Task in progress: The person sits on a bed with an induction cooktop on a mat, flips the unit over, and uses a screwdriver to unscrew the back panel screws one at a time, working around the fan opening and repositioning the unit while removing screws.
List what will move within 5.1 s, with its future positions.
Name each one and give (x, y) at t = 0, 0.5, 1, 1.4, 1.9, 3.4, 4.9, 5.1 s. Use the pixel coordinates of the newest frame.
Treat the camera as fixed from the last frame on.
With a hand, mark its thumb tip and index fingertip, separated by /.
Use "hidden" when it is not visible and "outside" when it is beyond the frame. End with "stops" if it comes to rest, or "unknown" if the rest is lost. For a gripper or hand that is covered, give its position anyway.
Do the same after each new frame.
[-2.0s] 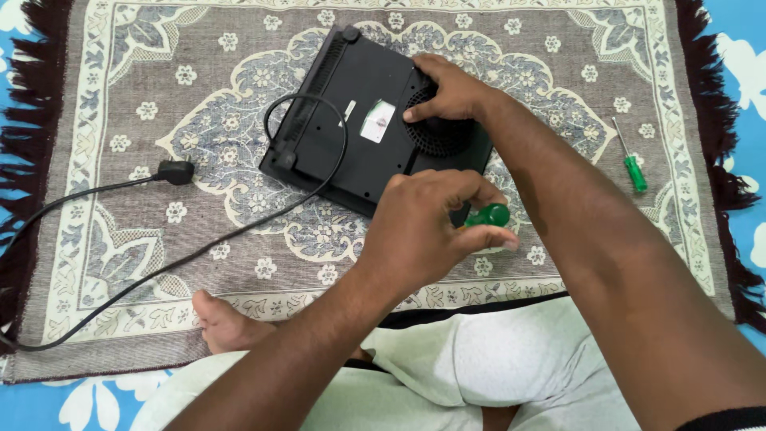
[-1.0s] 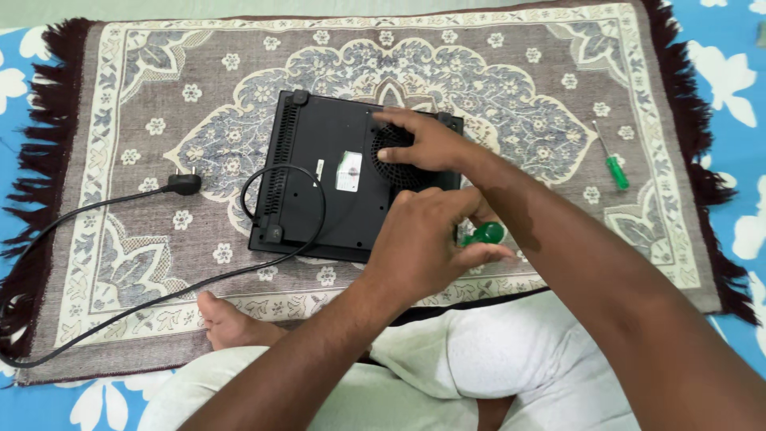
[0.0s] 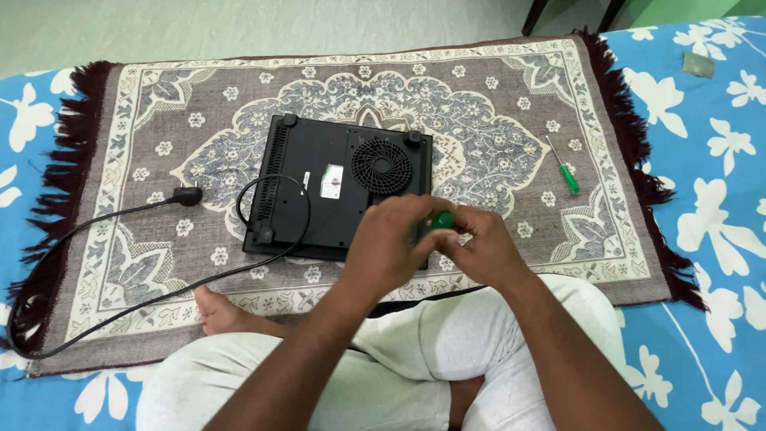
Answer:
large green-handled screwdriver with yellow shaft: (439, 223) (438, 224) (435, 225) (439, 223) (440, 223) (425, 210) stops
left hand: (452, 235)/(448, 209) (445, 238)/(433, 218) (449, 239)/(441, 209) (439, 235)/(443, 209) (438, 236)/(448, 202) (430, 197)/(432, 173) (431, 196)/(427, 175) (432, 200)/(426, 179)
right hand: (434, 240)/(438, 227) (432, 249)/(423, 229) (431, 240)/(441, 225) (440, 236)/(438, 218) (431, 235)/(441, 219) (417, 203)/(418, 193) (417, 203)/(416, 198) (416, 210)/(421, 201)

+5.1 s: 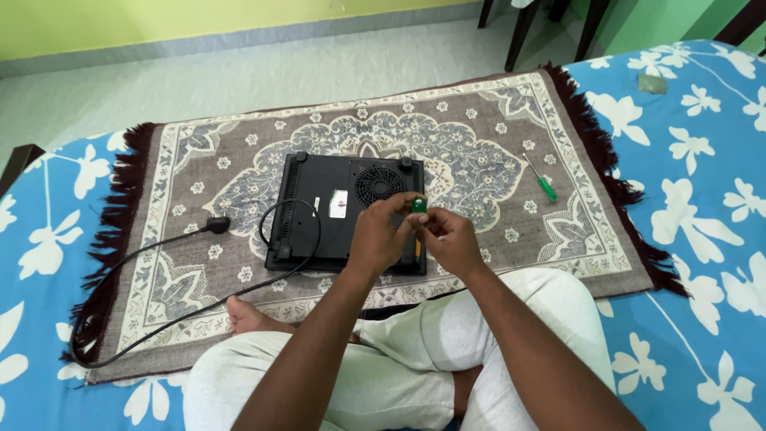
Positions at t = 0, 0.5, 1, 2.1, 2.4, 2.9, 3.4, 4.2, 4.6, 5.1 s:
large green-handled screwdriver with yellow shaft: (418, 224) (421, 231) (422, 233) (423, 235) (420, 236) (428, 234) (422, 234) (425, 232) (433, 235) (415, 231)
left hand: (424, 216)/(418, 199) (431, 227)/(431, 201) (426, 230)/(419, 214) (427, 233)/(425, 208) (433, 234)/(416, 214) (424, 234)/(427, 203) (425, 237)/(422, 214) (418, 235)/(424, 202) (422, 239)/(430, 205) (419, 235)/(422, 202)
right hand: (414, 228)/(417, 220) (418, 234)/(422, 231) (415, 236)/(425, 221) (421, 236)/(421, 225) (416, 238)/(427, 232) (418, 243)/(425, 227) (415, 244)/(415, 225) (414, 235)/(422, 227) (418, 238)/(415, 218) (412, 243)/(416, 231)

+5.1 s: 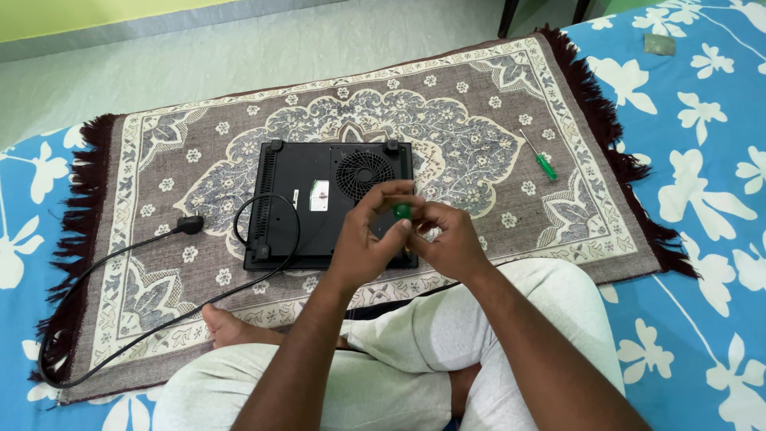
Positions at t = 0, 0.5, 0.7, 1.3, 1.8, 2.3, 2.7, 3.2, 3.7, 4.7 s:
large green-handled screwdriver with yellow shaft: (403, 220) (403, 220) (404, 224) (405, 224) (406, 222) (405, 221) (405, 221) (408, 222) (408, 222) (420, 221)
left hand: (407, 227)/(409, 190) (410, 221)/(405, 192) (405, 218)/(406, 195) (402, 218)/(405, 197) (398, 215)/(404, 184) (405, 215)/(400, 193) (410, 222)/(397, 204) (405, 218)/(403, 185) (421, 223)/(405, 194) (391, 204)/(384, 185)

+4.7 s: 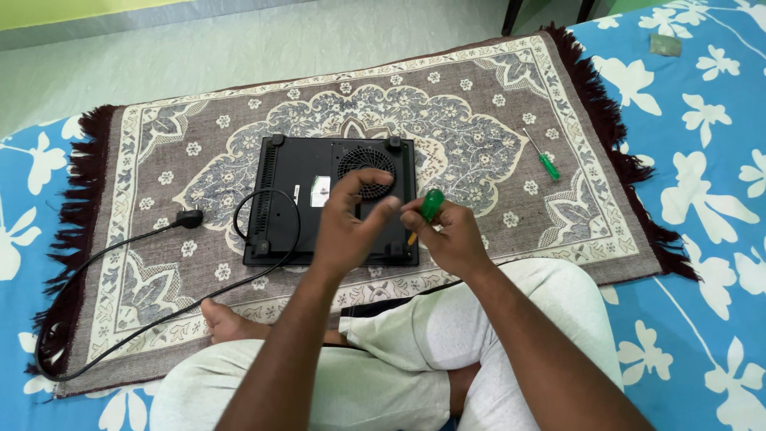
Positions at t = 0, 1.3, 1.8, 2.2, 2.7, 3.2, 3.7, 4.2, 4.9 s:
black induction cooktop: (332, 199) (336, 201) (336, 200) (338, 199) (350, 191) (357, 174) (356, 166) stops
large green-handled screwdriver with yellow shaft: (423, 219) (486, 176) stops
left hand: (393, 201)/(386, 182) (260, 176)/(246, 163) (260, 178)/(244, 173) (270, 185)/(256, 179) (308, 223)/(279, 198) (328, 274)/(314, 214) (344, 282)/(327, 214) (284, 196)/(260, 170) (295, 199)/(272, 186)
right hand: (410, 217)/(407, 213) (408, 190)/(431, 146) (361, 270)/(339, 222) (372, 270)/(345, 222) (407, 236)/(365, 199) (407, 175)/(372, 164) (407, 198)/(376, 157) (369, 262)/(361, 207) (386, 259)/(367, 205)

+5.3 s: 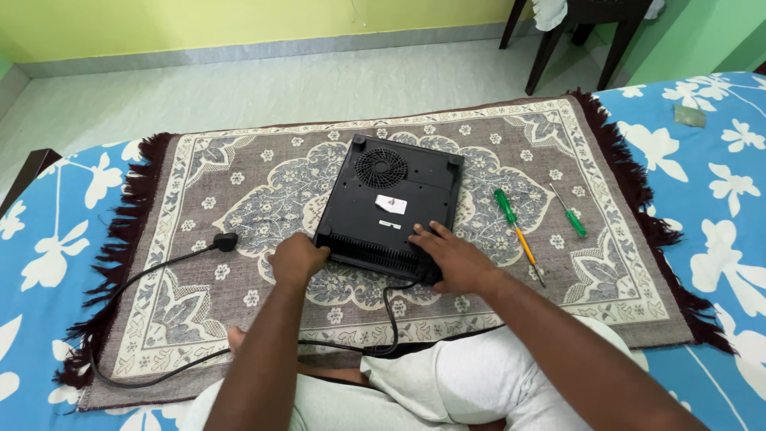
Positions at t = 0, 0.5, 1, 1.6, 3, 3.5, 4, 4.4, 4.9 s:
large green-handled screwdriver with yellow shaft: (517, 231) (517, 231) (517, 231) (517, 231) (509, 207) (485, 224) (482, 225) (480, 230) (482, 234)
left hand: (329, 251)/(312, 255) (345, 271)/(326, 274) (355, 250)/(334, 264) (344, 250)/(331, 262) (366, 246)/(348, 223) (366, 251)/(349, 226) (365, 252)/(348, 227) (393, 231)/(382, 208) (489, 224)/(500, 202)
right hand: (437, 294)/(410, 237) (469, 274)/(431, 218) (456, 219)/(474, 189) (465, 229)/(461, 229) (507, 200)/(511, 190) (484, 221)/(484, 212) (483, 223)/(483, 212) (476, 232)/(477, 223) (472, 238)/(472, 241)

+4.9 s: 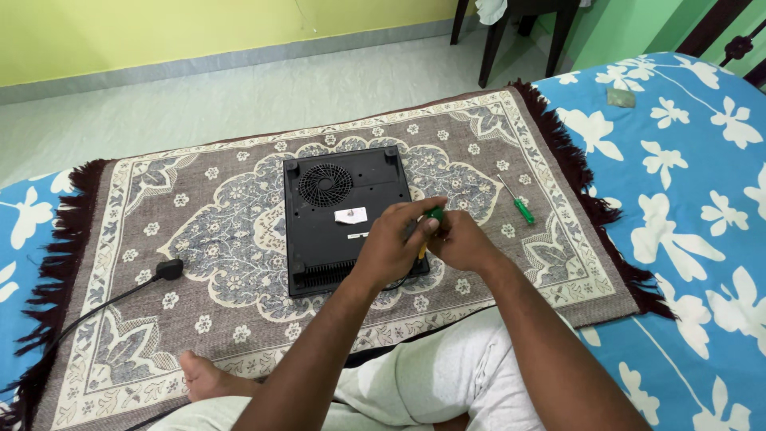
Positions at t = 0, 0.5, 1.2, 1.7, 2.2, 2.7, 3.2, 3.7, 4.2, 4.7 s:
left hand: (435, 222)/(444, 199) (436, 225)/(419, 212) (440, 225)/(431, 208) (437, 226)/(435, 207) (435, 219)/(429, 199) (446, 227)/(427, 214) (428, 216)/(442, 200) (449, 220)/(422, 208) (440, 220)/(428, 205) (427, 210)/(442, 193)
right hand: (427, 236)/(428, 239) (416, 233)/(427, 228) (416, 233)/(430, 222) (416, 238)/(411, 221) (417, 236)/(428, 226) (419, 244)/(419, 222) (419, 235)/(419, 224) (416, 234)/(425, 221) (418, 235)/(421, 209) (426, 231)/(419, 219)

